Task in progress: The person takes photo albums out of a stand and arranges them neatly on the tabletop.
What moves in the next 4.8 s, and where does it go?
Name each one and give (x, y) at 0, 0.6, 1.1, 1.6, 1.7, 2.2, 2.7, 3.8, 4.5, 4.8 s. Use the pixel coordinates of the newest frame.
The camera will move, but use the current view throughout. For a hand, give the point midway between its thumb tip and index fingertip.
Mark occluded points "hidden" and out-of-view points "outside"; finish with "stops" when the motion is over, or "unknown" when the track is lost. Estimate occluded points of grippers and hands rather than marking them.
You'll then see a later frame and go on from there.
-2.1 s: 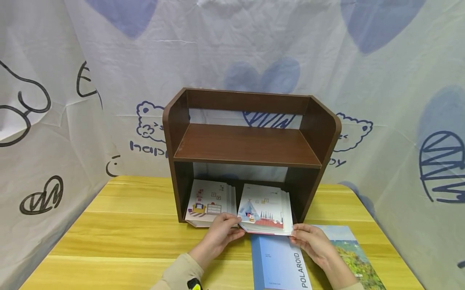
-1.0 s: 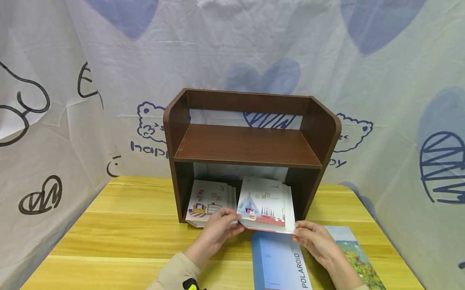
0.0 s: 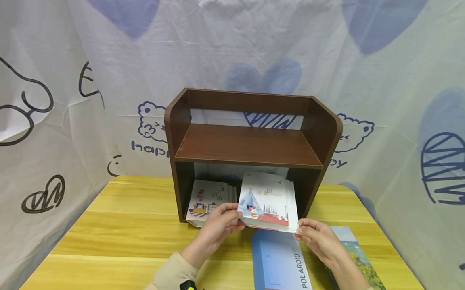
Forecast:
stack of white albums with blue tent cover: (267, 201) (267, 199) (265, 200) (261, 200) (260, 201) (255, 204) (249, 208) (238, 217) (232, 221) (230, 222)
left hand: (239, 206) (239, 205) (237, 207) (234, 210) (233, 211) (227, 215) (222, 218) (209, 231) (203, 238) (200, 238)
right hand: (292, 224) (292, 223) (291, 224) (287, 225) (286, 226) (281, 229) (276, 233) (263, 242) (257, 247) (256, 248)

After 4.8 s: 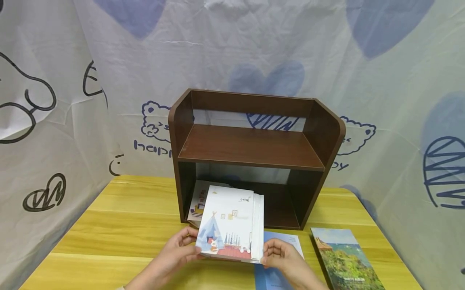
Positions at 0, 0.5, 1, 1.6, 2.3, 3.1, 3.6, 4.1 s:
stack of white albums with blue tent cover: (232, 222) (227, 226) (220, 233) (213, 242) (207, 248) (203, 254) (202, 257) (201, 260)
left hand: (202, 239) (198, 234) (195, 236) (185, 241) (181, 246) (178, 253) (176, 258) (175, 260)
right hand: (258, 249) (255, 252) (250, 258) (244, 266) (239, 273) (234, 279) stops

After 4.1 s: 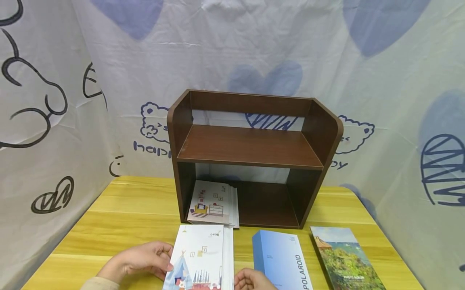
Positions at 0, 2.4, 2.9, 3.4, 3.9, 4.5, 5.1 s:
left hand: (175, 260) (174, 259) (173, 259) (169, 257) (172, 244) (184, 222) (188, 214)

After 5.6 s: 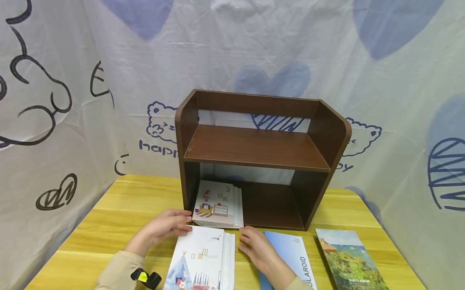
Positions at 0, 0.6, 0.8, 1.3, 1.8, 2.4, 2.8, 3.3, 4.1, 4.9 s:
right hand: (242, 223) (243, 221) (244, 221) (247, 215) (249, 213) (248, 213) (248, 213) (243, 217) (242, 221) (242, 225)

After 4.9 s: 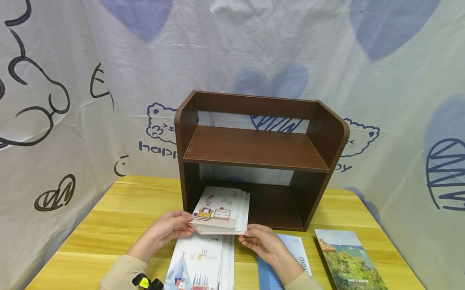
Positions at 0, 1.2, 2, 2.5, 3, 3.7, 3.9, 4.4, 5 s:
stack of white albums with yellow armchair cover: (221, 209) (220, 207) (221, 208) (221, 210) (219, 213) (216, 215) (215, 216) (212, 219) (203, 222)
left hand: (194, 214) (194, 211) (193, 213) (191, 213) (188, 216) (184, 221) (183, 222) (179, 227) (173, 229)
right hand: (241, 226) (243, 228) (244, 232) (243, 235) (241, 238) (237, 244) (235, 247) (231, 253) (226, 255)

